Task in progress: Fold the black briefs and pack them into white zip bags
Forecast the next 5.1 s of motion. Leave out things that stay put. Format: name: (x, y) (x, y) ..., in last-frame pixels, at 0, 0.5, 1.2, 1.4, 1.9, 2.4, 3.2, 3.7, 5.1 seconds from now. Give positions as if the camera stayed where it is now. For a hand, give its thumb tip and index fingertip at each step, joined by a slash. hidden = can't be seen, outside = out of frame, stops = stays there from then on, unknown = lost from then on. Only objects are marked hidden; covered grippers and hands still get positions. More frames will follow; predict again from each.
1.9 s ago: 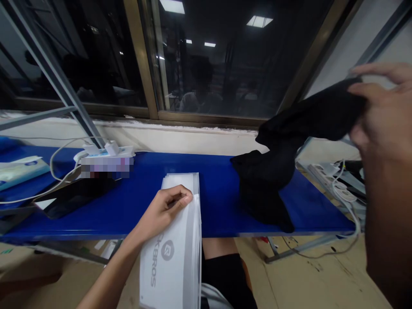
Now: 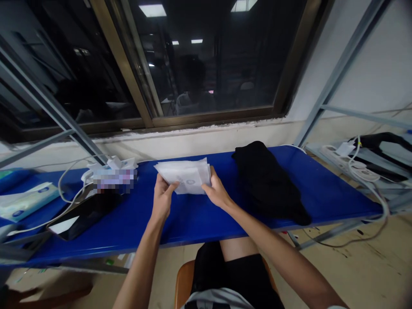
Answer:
black briefs: (268, 180) (268, 180) (268, 180) (268, 180) (268, 180) (268, 180) (271, 176) (249, 185) (253, 145)
stack of white zip bags: (184, 177) (181, 199) stops
left hand: (179, 179)/(172, 170) (166, 187)/(161, 176) (174, 197)/(175, 185) (174, 200)/(176, 187) (170, 202)/(171, 189) (253, 206)/(249, 182) (245, 217)/(250, 205) (221, 211)/(227, 205) (157, 101)/(155, 105)
right hand: (203, 184)/(201, 173) (231, 174)/(229, 165) (255, 186)/(255, 170) (254, 183)/(254, 168) (258, 180)/(258, 165) (287, 168)/(285, 168) (277, 98)/(271, 113) (251, 222)/(241, 208) (366, 88)/(341, 94)

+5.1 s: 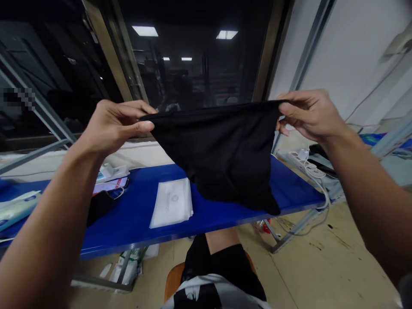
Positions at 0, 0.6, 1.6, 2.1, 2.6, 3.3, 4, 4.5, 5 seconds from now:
black briefs: (222, 150) (220, 153) (218, 195) (218, 195) (218, 195) (213, 195) (214, 197) (220, 196) (216, 189)
stack of white zip bags: (172, 203) (172, 203) (172, 203) (174, 198) (166, 201) (177, 183) stops
left hand: (160, 125)/(156, 125) (153, 111)/(148, 106) (163, 198)/(163, 196) (170, 194)/(164, 183) (170, 181)/(170, 176) (197, 171)/(195, 168) (197, 173)/(196, 169) (190, 167)/(193, 169) (195, 174)/(197, 169)
right hand: (268, 120)/(266, 120) (281, 100)/(278, 102) (257, 191)/(254, 192) (240, 185)/(235, 177) (240, 170)/(239, 162) (212, 169)/(216, 165) (212, 174)/(214, 169) (225, 174)/(217, 167) (226, 167)/(224, 166)

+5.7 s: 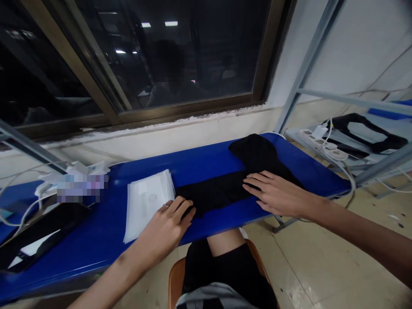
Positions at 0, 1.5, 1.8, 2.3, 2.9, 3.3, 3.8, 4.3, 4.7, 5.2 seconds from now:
black briefs: (216, 192) (212, 202) (210, 204) (213, 197) (212, 191) (214, 190) (217, 190) (220, 185) (221, 188) (221, 191)
left hand: (187, 217)/(197, 207) (193, 192)/(195, 190) (193, 192)/(194, 192) (191, 185)/(196, 182) (187, 197)/(200, 191) (205, 205)/(207, 177) (196, 183)/(201, 178) (187, 187)/(194, 188) (184, 178)/(191, 179) (216, 206)/(222, 203)
right hand: (254, 199)/(242, 188) (225, 192)/(220, 190) (223, 202)/(223, 198) (233, 183)/(226, 180) (230, 203)/(218, 186) (227, 207)/(216, 181) (241, 176)/(240, 171) (253, 209)/(238, 208) (244, 217)/(236, 217) (244, 224)/(235, 219)

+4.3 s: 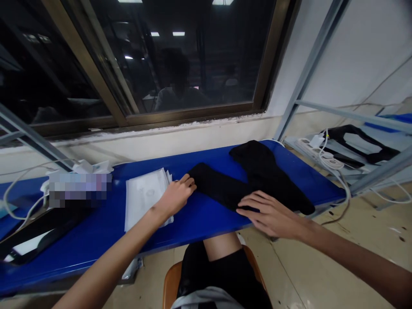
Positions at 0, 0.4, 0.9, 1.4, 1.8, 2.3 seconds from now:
black briefs: (220, 187) (220, 190) (221, 194) (218, 192) (222, 192) (222, 198)
left hand: (188, 188)/(194, 189) (185, 180)/(192, 181) (215, 207)/(221, 204) (226, 222)/(230, 224) (191, 187)/(201, 186) (218, 220)/(214, 203)
right hand: (251, 212)/(236, 210) (242, 219)/(234, 218) (242, 226)/(233, 220) (241, 217)/(238, 220) (249, 229)/(230, 225) (221, 192)/(217, 193)

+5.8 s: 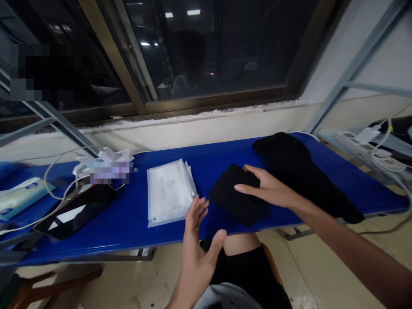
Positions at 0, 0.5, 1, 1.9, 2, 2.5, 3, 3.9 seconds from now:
black briefs: (237, 196) (240, 216) (243, 209) (248, 199) (251, 205) (240, 209) (242, 193) (252, 210)
white ROCKBROS zip bag: hidden hidden (165, 188) (183, 178) (185, 180) (206, 181) (206, 186) (226, 202)
left hand: (216, 228)/(202, 201) (229, 205)/(224, 198) (182, 187)/(183, 187) (176, 194)/(179, 185) (182, 195)/(189, 187) (209, 201)/(212, 183) (211, 214)/(226, 185) (222, 210)/(218, 200)
right hand: (235, 187)/(236, 181) (243, 209)/(232, 196) unknown

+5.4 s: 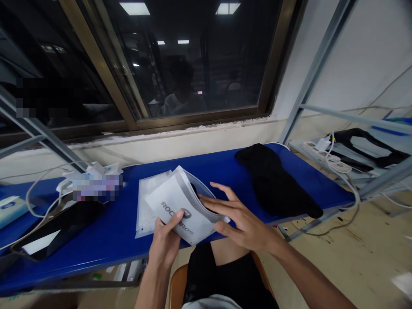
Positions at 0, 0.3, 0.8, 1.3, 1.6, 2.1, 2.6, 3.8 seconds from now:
black briefs: (196, 197) (192, 190) hidden hidden hidden hidden (240, 205) (215, 186)
white ROCKBROS zip bag: (187, 209) (188, 196) (225, 194) (229, 201) (233, 206) (232, 219) (239, 203) (215, 186)
left hand: (186, 209)/(182, 201) (173, 195)/(166, 189) (235, 178)/(240, 177) (238, 177)/(244, 179) (234, 184)/(241, 187) (230, 188)/(238, 193) (200, 198)/(200, 201) (195, 160)/(193, 154)
right hand: (210, 230)/(199, 202) (220, 201)/(215, 195) (240, 178)/(230, 181) (245, 185)/(238, 187) (248, 189)/(242, 190) (244, 191)/(237, 193) (272, 178)/(267, 178) (218, 164)/(216, 164)

